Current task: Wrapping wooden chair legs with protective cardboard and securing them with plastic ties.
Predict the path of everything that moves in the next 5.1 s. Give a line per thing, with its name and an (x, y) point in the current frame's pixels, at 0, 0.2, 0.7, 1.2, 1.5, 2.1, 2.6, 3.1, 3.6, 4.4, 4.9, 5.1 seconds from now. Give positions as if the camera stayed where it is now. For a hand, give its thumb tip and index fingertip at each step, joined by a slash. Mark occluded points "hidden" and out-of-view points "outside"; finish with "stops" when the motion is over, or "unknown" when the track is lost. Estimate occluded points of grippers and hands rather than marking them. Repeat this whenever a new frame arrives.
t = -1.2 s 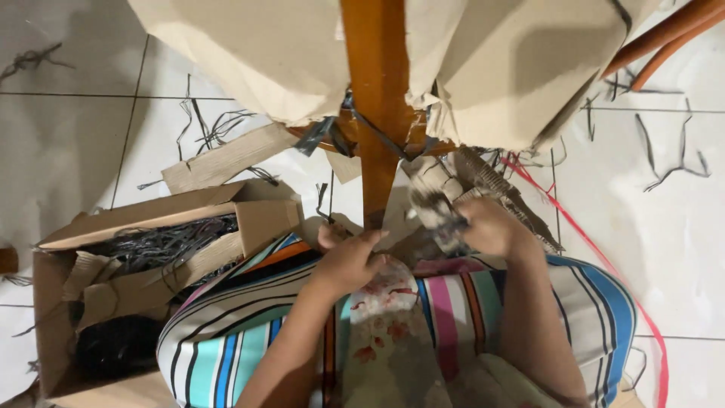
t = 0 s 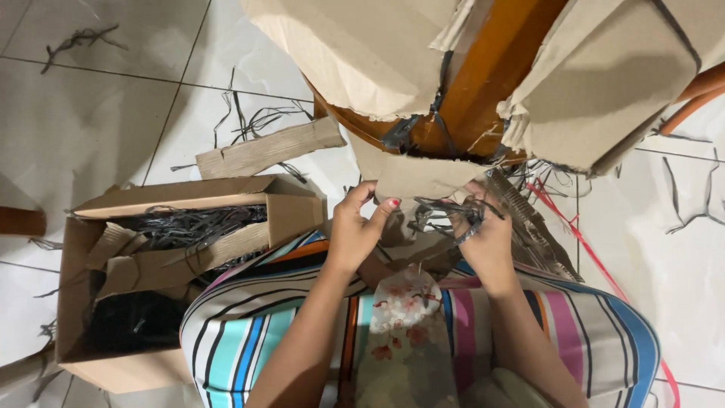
torn brown cardboard sheet: (421, 185) (418, 190) (441, 185) (446, 201) (440, 214) (444, 202) (298, 151) (370, 204) (393, 213) (398, 210) (425, 217) (428, 181)
bundle of black plastic ties: (451, 214) (450, 218) (436, 224) (462, 231) (480, 229) (484, 226) (430, 248) (444, 251) (447, 270) (443, 278) (481, 254) (461, 207)
left hand: (391, 200)/(388, 188) (400, 204)/(383, 179) (409, 219)/(402, 195) (416, 217)/(400, 190) (416, 220)/(397, 202) (414, 240)/(407, 215) (317, 198)/(312, 180) (344, 189)/(324, 187) (387, 206)/(352, 204) (415, 238)/(428, 246) (411, 234)/(404, 215) (423, 210)/(414, 192)
right hand: (454, 211)/(464, 205) (448, 204)/(461, 189) (429, 223)/(444, 212) (451, 219)/(454, 193) (470, 227)/(482, 218) (482, 220)/(499, 210) (432, 266)/(437, 227) (447, 250)/(448, 235) (438, 251)/(441, 253) (423, 265)/(427, 227) (472, 222)/(466, 209) (473, 195)/(463, 179)

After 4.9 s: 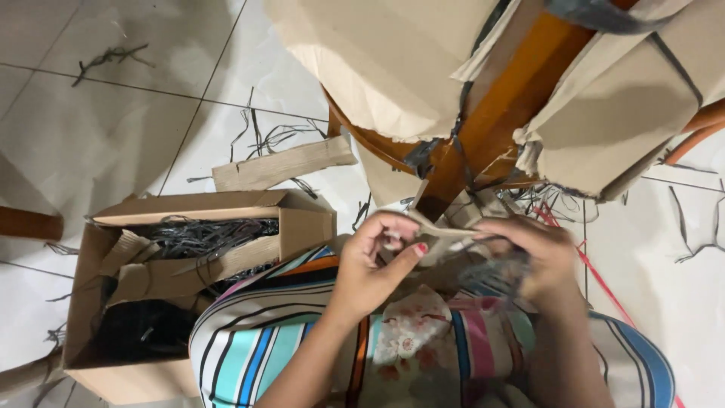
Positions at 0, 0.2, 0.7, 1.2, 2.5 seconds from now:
torn brown cardboard sheet: (442, 236) (445, 201) (448, 212) (445, 203) (439, 202)
bundle of black plastic ties: (496, 275) (476, 228) (501, 254) (480, 244) (478, 223)
left hand: (428, 252)/(421, 233) (439, 230)/(431, 211) (428, 232)/(436, 205) (448, 235)/(452, 221) (425, 221)/(429, 204)
right hand: (488, 244)/(483, 230) (489, 217)/(480, 201) (492, 241)/(499, 236) (470, 229)/(470, 220) (517, 223)/(512, 214)

